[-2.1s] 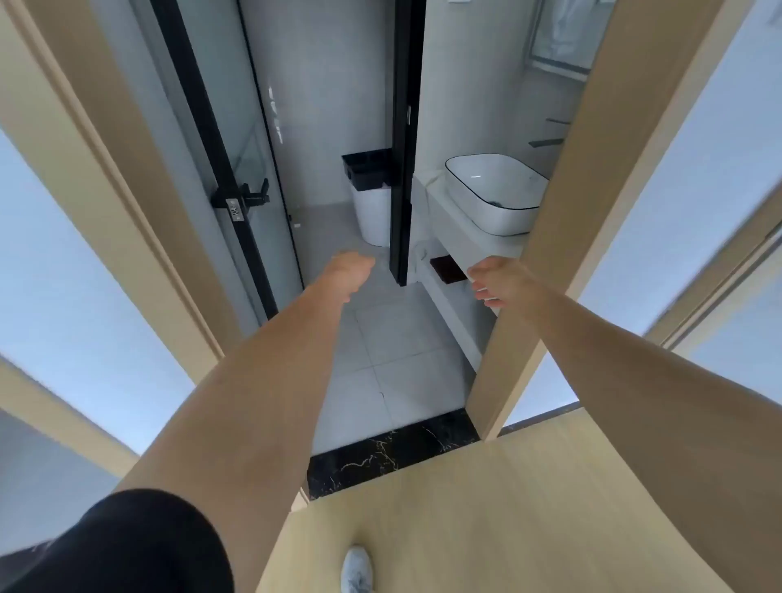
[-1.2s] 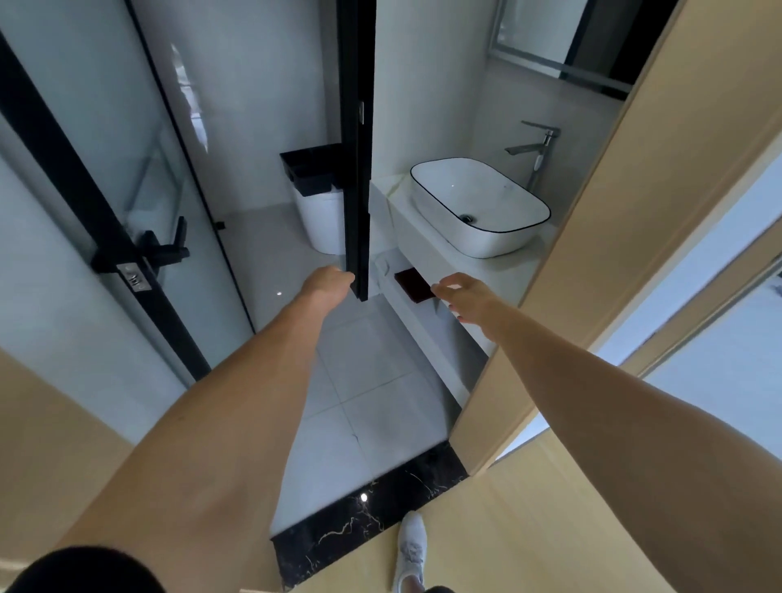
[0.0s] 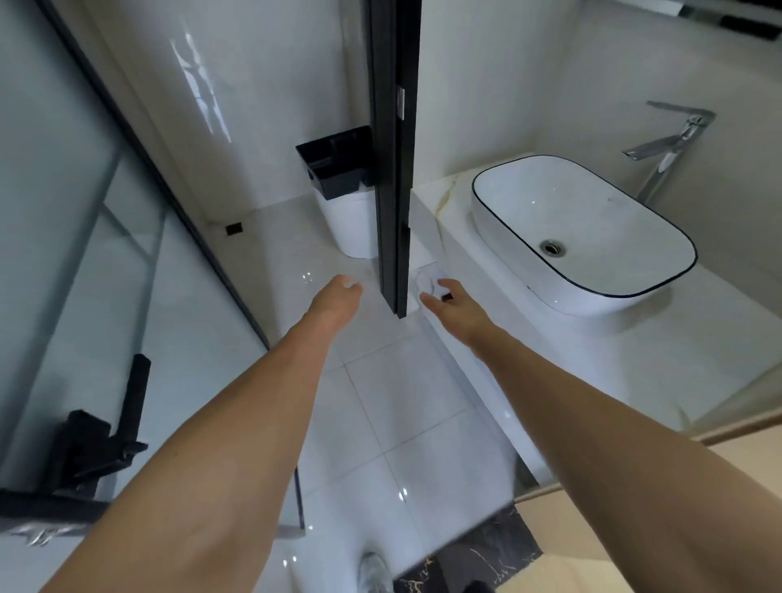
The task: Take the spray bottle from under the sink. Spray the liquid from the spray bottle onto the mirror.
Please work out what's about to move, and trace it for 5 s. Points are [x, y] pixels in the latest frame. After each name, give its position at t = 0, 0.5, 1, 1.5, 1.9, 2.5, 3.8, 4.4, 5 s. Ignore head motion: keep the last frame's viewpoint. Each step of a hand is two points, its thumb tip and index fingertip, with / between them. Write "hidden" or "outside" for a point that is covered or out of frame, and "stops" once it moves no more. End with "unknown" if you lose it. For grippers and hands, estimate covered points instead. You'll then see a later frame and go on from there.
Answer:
translucent white spray bottle with green trigger: hidden hidden [510, 345] [510, 345] [510, 345] [511, 350] [379, 315] [363, 207] outside
left hand: [356, 283]/[345, 276] [367, 275]/[362, 271] [377, 310]/[372, 301] [419, 331]/[419, 321] [474, 330]/[477, 325] [494, 330]/[508, 337] [380, 319]/[378, 316] [374, 225]/[357, 208] outside
right hand: [421, 292]/[437, 282] [408, 286]/[423, 274] [403, 313]/[415, 301] [448, 342]/[459, 336] [516, 364]/[523, 361] [510, 339]/[538, 339] [379, 294]/[379, 293] [359, 183]/[353, 177] outside

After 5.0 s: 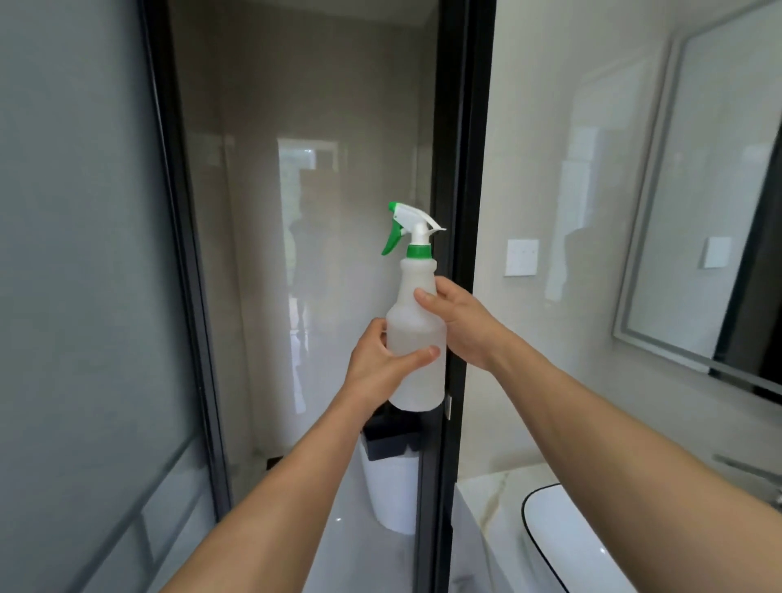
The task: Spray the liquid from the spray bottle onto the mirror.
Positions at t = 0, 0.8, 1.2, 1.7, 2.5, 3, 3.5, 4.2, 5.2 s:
translucent white spray bottle with green trigger: [417, 323] [541, 289] [622, 283] outside outside outside [768, 297] [759, 278] [657, 210]
left hand: [438, 350]/[407, 326] [558, 311]/[532, 291] [639, 310]/[622, 289] outside outside outside outside/[778, 198] outside [711, 164]/[674, 147]
right hand: [415, 291]/[408, 287] [538, 261]/[540, 258] [620, 265]/[638, 260] outside outside outside outside [774, 241]/outside [633, 232]/[654, 201]

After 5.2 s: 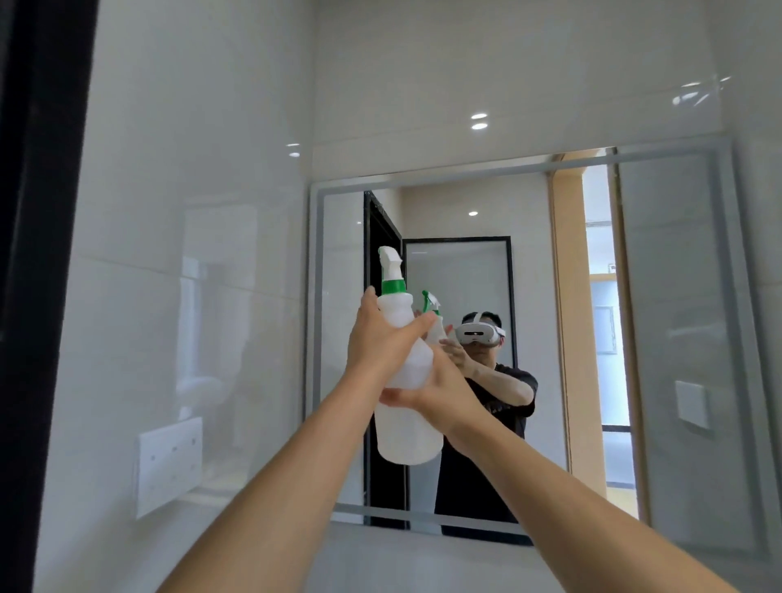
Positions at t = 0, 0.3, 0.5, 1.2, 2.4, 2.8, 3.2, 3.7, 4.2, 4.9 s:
translucent white spray bottle with green trigger: [403, 367] [389, 370] [387, 370] [442, 362] [577, 364] [614, 370] [705, 373] [751, 397] [546, 399] [344, 452]
left hand: [435, 312]/[378, 287] [413, 318]/[390, 296] [408, 312]/[384, 295] [458, 311]/[443, 289] [608, 310]/[583, 278] [639, 314]/[622, 279] [737, 309]/[712, 277] outside/[758, 300] [567, 344]/[549, 315] [356, 397]/[344, 380]
right hand: [376, 399]/[385, 352] [359, 407]/[390, 358] [358, 405]/[388, 357] [410, 399]/[440, 346] [536, 399]/[583, 349] [570, 402]/[624, 356] [653, 407]/[715, 357] [689, 429]/[758, 379] [514, 435]/[554, 383] [314, 499]/[352, 442]

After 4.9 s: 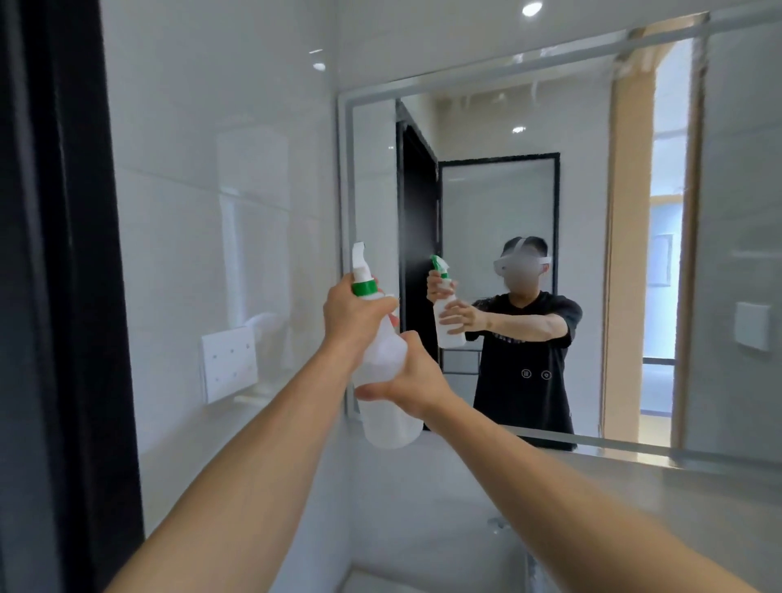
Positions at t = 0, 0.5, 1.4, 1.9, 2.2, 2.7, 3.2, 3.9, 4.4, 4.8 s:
translucent white spray bottle with green trigger: [381, 356] [432, 354] [638, 359] [771, 395] outside outside outside [671, 556] [575, 455] [541, 477]
left hand: [391, 307]/[379, 292] [447, 309]/[433, 284] [664, 308]/[649, 277] outside outside outside outside/[764, 497] [691, 509]/[672, 468] [594, 407]/[573, 373] [565, 426]/[545, 390]
right hand: [356, 394]/[388, 349] [405, 387]/[439, 345] [597, 389]/[648, 350] [721, 427]/[781, 382] [760, 471]/outside [752, 562]/outside outside/[774, 586] [637, 592]/[676, 547] [543, 488]/[582, 443] [513, 509]/[549, 459]

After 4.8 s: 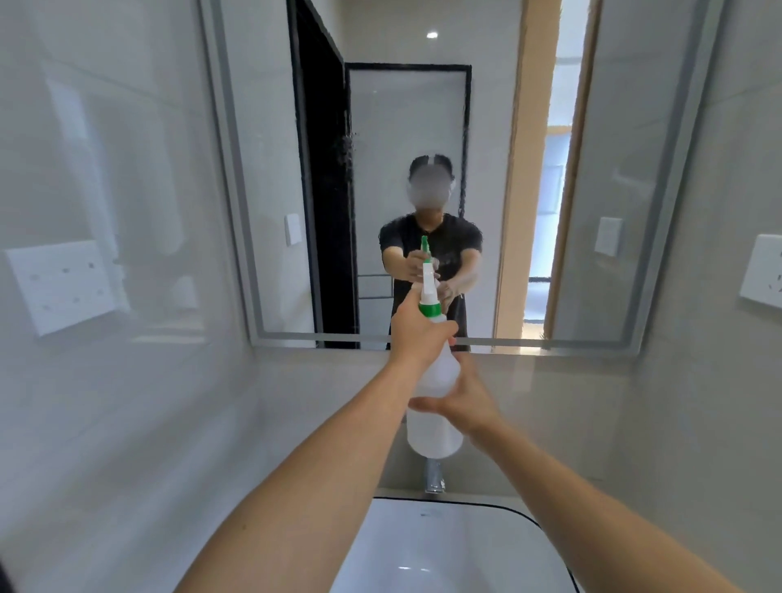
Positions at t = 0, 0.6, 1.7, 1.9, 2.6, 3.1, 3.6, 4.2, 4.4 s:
translucent white spray bottle with green trigger: [434, 373] [427, 443] [315, 365] [314, 399] [307, 409] [290, 191] [340, 176] [518, 199] [574, 206]
left hand: [456, 326]/[440, 296] [439, 402]/[429, 384] [323, 316]/[307, 291] [322, 352]/[302, 327] [312, 364]/[298, 339] [292, 130]/[274, 92] [359, 111]/[342, 71] [552, 136]/[537, 106] [616, 143]/[602, 104]
right hand: [409, 403]/[441, 357] [403, 480]/[433, 430] [291, 407]/[321, 352] [290, 440]/[320, 385] [283, 452]/[315, 396] [266, 237]/[305, 186] [310, 219]/[356, 161] [477, 235]/[533, 182] [528, 242]/[591, 190]

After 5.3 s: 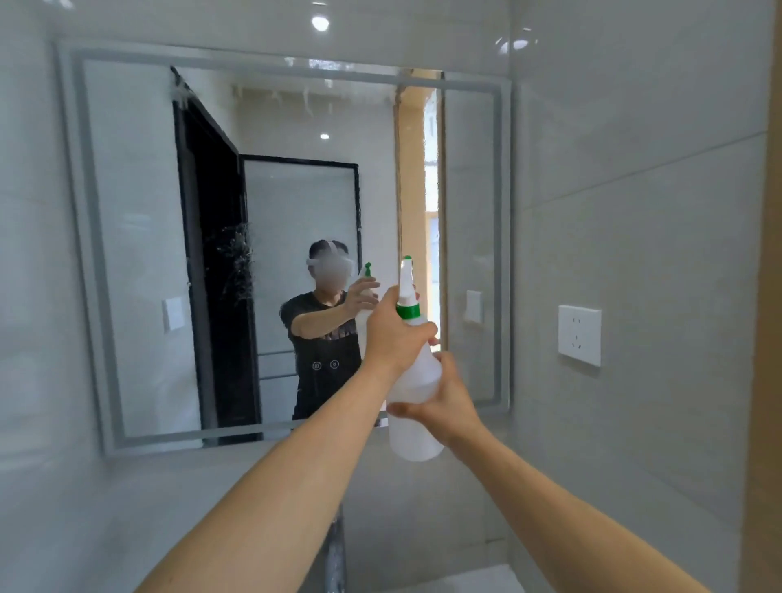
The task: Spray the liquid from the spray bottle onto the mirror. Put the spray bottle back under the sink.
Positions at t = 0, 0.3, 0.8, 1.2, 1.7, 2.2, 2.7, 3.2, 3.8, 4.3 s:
translucent white spray bottle with green trigger: [413, 374] [320, 388] [195, 440] [174, 512] [257, 501] [412, 506] outside outside outside outside
left hand: [434, 331]/[421, 301] [348, 343]/[333, 317] [214, 386]/[198, 351] [194, 458]/[180, 421] [281, 456]/[271, 423] [393, 442]/[397, 427] [515, 547]/outside outside outside [508, 540]/[519, 555]
right hand: [384, 406]/[423, 358] [290, 426]/[331, 369] [153, 497]/[206, 426] [130, 574]/[190, 495] [224, 550]/[272, 487] [389, 548]/[421, 492] outside/[552, 588] outside outside outside/[620, 570]

